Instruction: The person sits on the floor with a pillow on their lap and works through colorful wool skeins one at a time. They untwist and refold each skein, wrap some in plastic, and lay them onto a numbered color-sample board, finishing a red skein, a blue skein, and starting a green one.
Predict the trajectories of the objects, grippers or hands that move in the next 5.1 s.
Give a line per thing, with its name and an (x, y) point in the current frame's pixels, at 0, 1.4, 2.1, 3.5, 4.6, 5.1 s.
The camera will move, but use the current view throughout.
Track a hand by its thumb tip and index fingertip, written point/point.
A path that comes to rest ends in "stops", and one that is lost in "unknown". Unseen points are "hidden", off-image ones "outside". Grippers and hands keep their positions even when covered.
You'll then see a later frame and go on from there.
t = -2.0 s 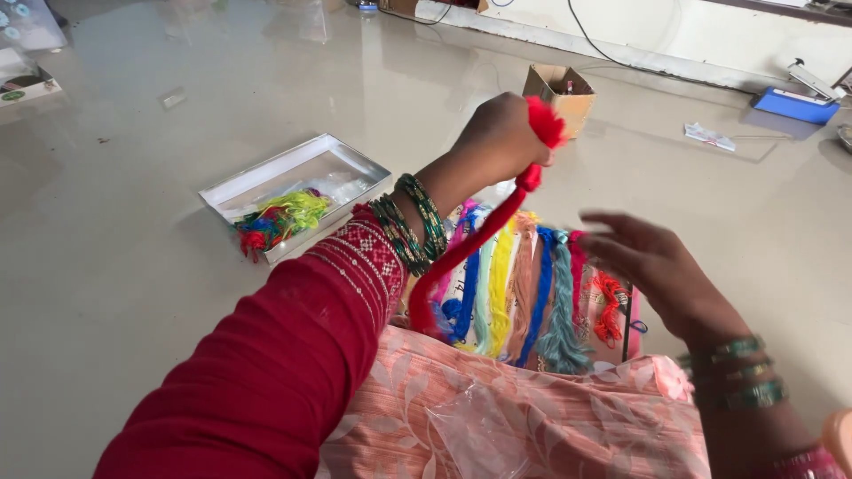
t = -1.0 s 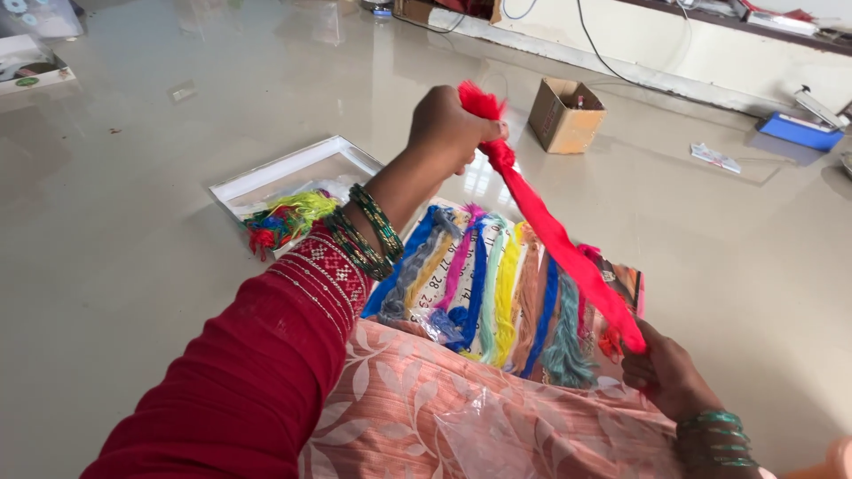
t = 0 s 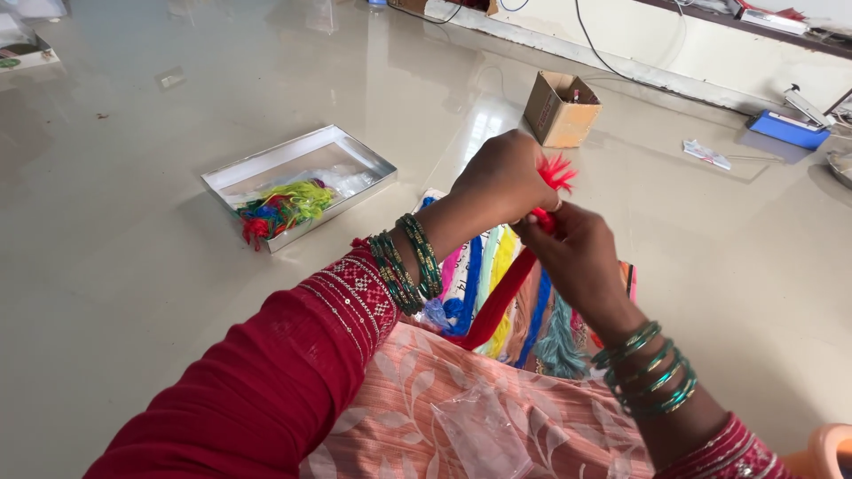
red wool skein: (510, 285) (587, 244) (563, 288) (546, 277) stops
blue wool skein: hidden hidden hidden hidden (594, 363) (567, 358)
small clear plastic bag: hidden hidden hidden hidden (593, 386) (570, 376)
left hand: (553, 205)/(535, 178) (575, 296)/(582, 303) (559, 406)/(549, 407) (461, 304)/(454, 307) (568, 345)/(578, 360) (546, 337)/(540, 341)
right hand: (519, 230)/(522, 217) (625, 147)/(613, 146) (571, 208)/(573, 209) unknown

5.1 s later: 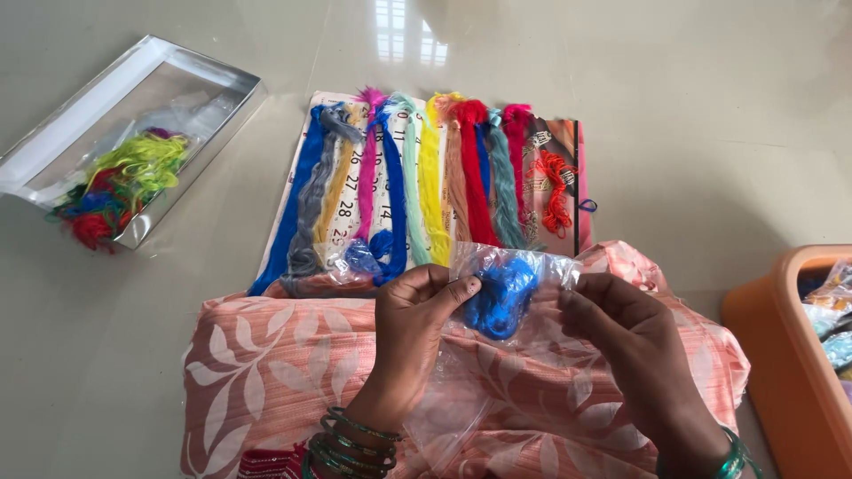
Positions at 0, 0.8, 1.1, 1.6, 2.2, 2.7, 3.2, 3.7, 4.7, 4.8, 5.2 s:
blue wool skein: (501, 297) (494, 293) (502, 306) (506, 312) (592, 306) (504, 264) (479, 231) (447, 219) (433, 224) stops
small clear plastic bag: (514, 293) (507, 291) (510, 299) (505, 300) (436, 391) (429, 379) stops
left hand: (470, 281)/(465, 287) (461, 281)/(455, 288) (464, 288)/(465, 286) (450, 290)/(460, 284) (408, 401)/(391, 352) (467, 281)/(470, 249) (449, 232)/(458, 217) (420, 225)/(432, 210) (397, 202)/(423, 191) (393, 200)/(425, 191) (386, 200)/(424, 193)
right hand: (576, 299)/(562, 292) (569, 301)/(564, 291) (575, 312)/(547, 289) (573, 311)/(559, 300) (627, 269)/(598, 261) (575, 259)/(544, 240) (516, 242)/(498, 217) (483, 215)/(455, 203) (494, 196)/(454, 208) (479, 203)/(445, 207) (482, 215)/(465, 210)

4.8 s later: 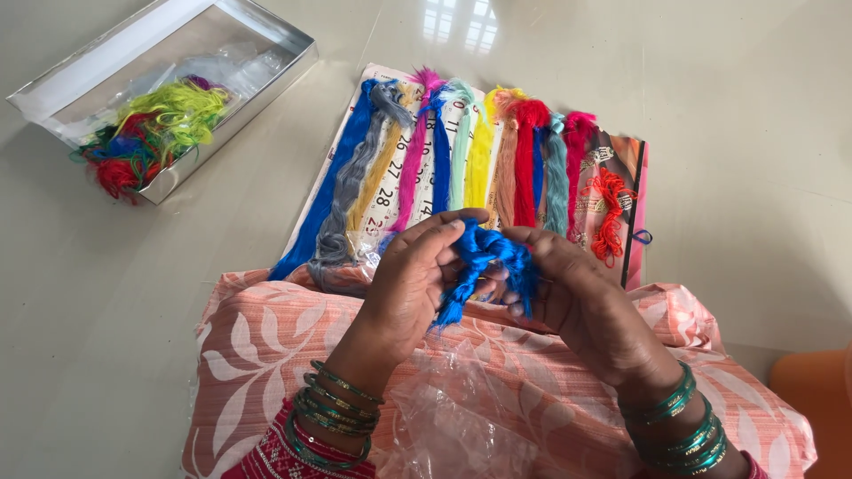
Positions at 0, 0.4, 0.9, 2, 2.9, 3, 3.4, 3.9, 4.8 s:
blue wool skein: (487, 255) (490, 252) (477, 283) (495, 292) (480, 290) (477, 288) (493, 264) (518, 275) (486, 296)
left hand: (451, 222)/(485, 216) (443, 221)/(484, 219) (476, 256)/(489, 226) (500, 284)/(502, 267) (484, 261)/(498, 272) (477, 252)/(488, 263) (483, 259)/(491, 261) (477, 263)/(479, 267) (491, 273)/(492, 277)
right hand: (548, 245)/(504, 237) (545, 255)/(524, 245) (516, 281)/(498, 247) (518, 287)/(507, 255) (537, 265)/(524, 246) (540, 265)/(529, 250) (500, 282)/(494, 264) (548, 269)/(523, 254) (510, 295)/(510, 262)

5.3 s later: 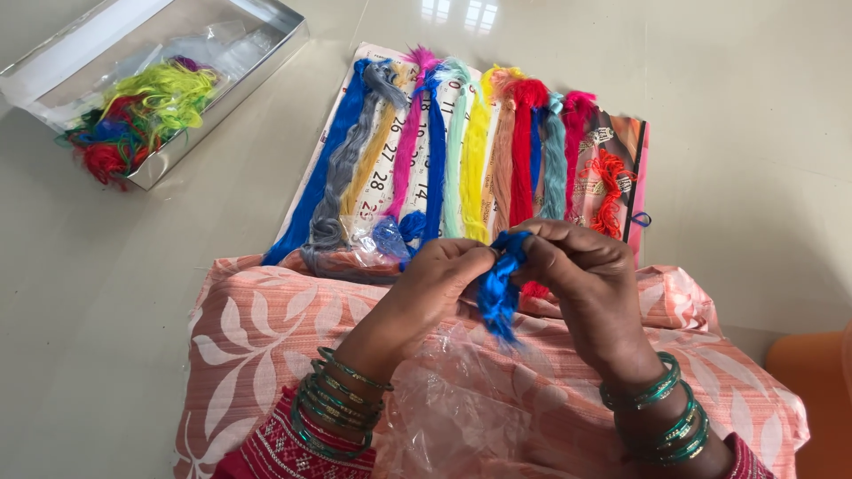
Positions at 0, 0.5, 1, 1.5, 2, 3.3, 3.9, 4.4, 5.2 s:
blue wool skein: (501, 281) (494, 270) (494, 255) (497, 251) (496, 270) (497, 279) (509, 257) (551, 302) (716, 453)
left hand: (490, 253)/(499, 276) (483, 253)/(492, 254) (478, 240)/(482, 232) (479, 237)/(499, 227) (486, 241)/(510, 260) (475, 237)/(488, 235) (471, 251)/(476, 234) (489, 316)/(483, 320) (548, 388)/(571, 372)
right hand: (533, 246)/(516, 235) (520, 254)/(515, 232) (526, 252)/(522, 227) (529, 249)/(524, 228) (527, 240)/(517, 225) (512, 257)/(494, 246) (590, 210)/(570, 214) (683, 241)/(653, 243) outside

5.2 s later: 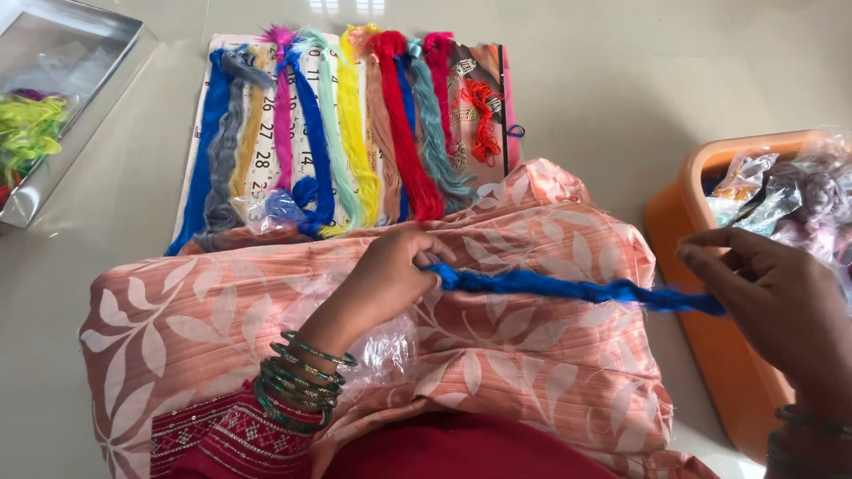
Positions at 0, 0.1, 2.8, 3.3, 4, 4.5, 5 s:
blue wool skein: (572, 287) (560, 288) (515, 281) (525, 287) (534, 266) (459, 239) (438, 240)
right hand: (694, 249)/(703, 240) (693, 260)/(713, 235) (613, 307)/(598, 289) (687, 266)/(676, 250) (559, 285)/(572, 245) (471, 279)/(472, 241) (462, 262)/(456, 224)

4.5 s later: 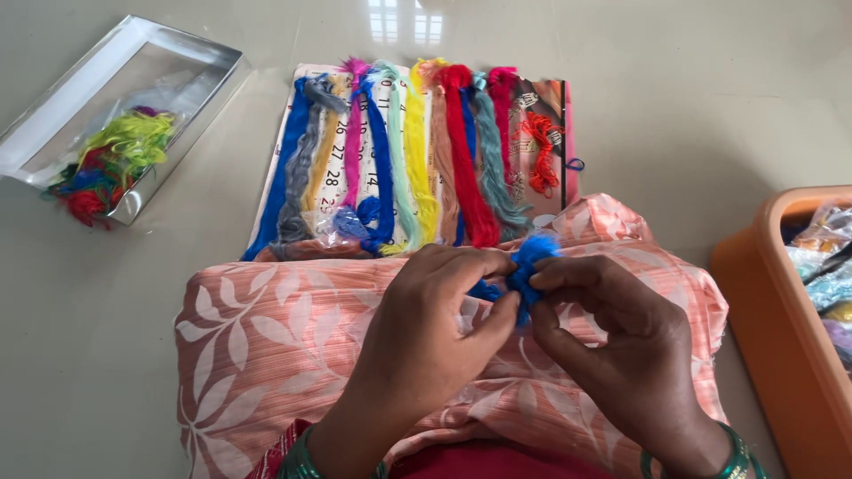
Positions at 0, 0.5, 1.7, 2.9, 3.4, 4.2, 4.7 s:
blue wool skein: (522, 275) (500, 275) (516, 280) (506, 294) (552, 305) (578, 340) (575, 339)
left hand: (512, 299)/(503, 263) (493, 288)/(482, 280) (502, 289)/(513, 275) (485, 263)/(493, 265) (498, 296)/(520, 301) (537, 370)/(563, 362) (514, 375)/(525, 370)
right hand: (537, 321)/(540, 281) (532, 304)/(530, 266) (560, 296)/(547, 274) (544, 306)/(533, 279) (667, 271)/(655, 301) (664, 263)/(636, 290) (724, 254)/(679, 197)

